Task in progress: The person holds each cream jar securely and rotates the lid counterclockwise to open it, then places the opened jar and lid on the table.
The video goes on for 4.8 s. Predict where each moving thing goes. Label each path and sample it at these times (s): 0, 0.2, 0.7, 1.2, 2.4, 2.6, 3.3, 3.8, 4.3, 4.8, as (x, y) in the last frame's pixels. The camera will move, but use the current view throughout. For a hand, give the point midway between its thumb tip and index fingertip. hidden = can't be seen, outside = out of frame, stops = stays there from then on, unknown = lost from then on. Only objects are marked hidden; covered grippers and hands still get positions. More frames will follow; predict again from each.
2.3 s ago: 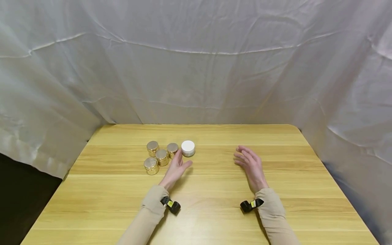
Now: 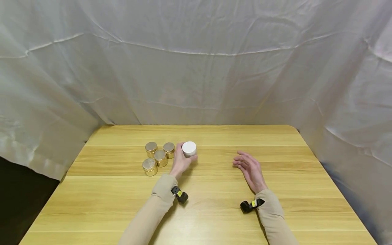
cream jar with white top: (189, 152) (190, 154) (193, 158) (199, 166) (203, 171) stops
white jar lid: (189, 148) (190, 149) (195, 154) (202, 162) (206, 167) (205, 169) stops
left hand: (192, 150) (194, 152) (198, 156) (202, 162) (201, 161) (201, 162) stops
right hand: (241, 153) (241, 153) (241, 153) (241, 154) (238, 153) (232, 154) (205, 170) (204, 175) (205, 174) (201, 171)

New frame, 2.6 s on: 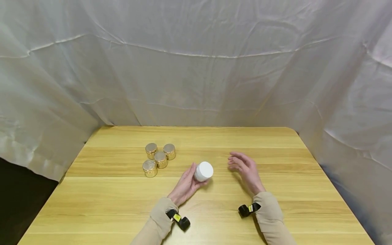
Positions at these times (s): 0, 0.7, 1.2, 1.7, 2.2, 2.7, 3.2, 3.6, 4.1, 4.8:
right hand: (232, 156) (205, 172) (205, 176) (205, 176) (202, 173) (202, 171) (203, 171) (202, 172) (202, 172) (204, 169)

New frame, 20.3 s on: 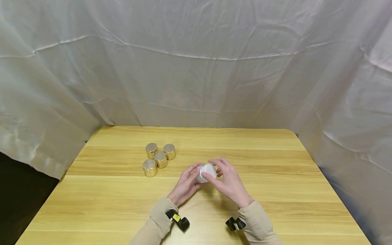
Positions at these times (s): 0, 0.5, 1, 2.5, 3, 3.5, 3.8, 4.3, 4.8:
white jar lid: (209, 172) (209, 172) (209, 173) (209, 173) (211, 172) (221, 168) (232, 162) (247, 163) (251, 159)
right hand: (207, 169) (206, 170) (206, 170) (207, 172) (210, 173) (222, 168) (234, 162) (249, 160) (252, 157)

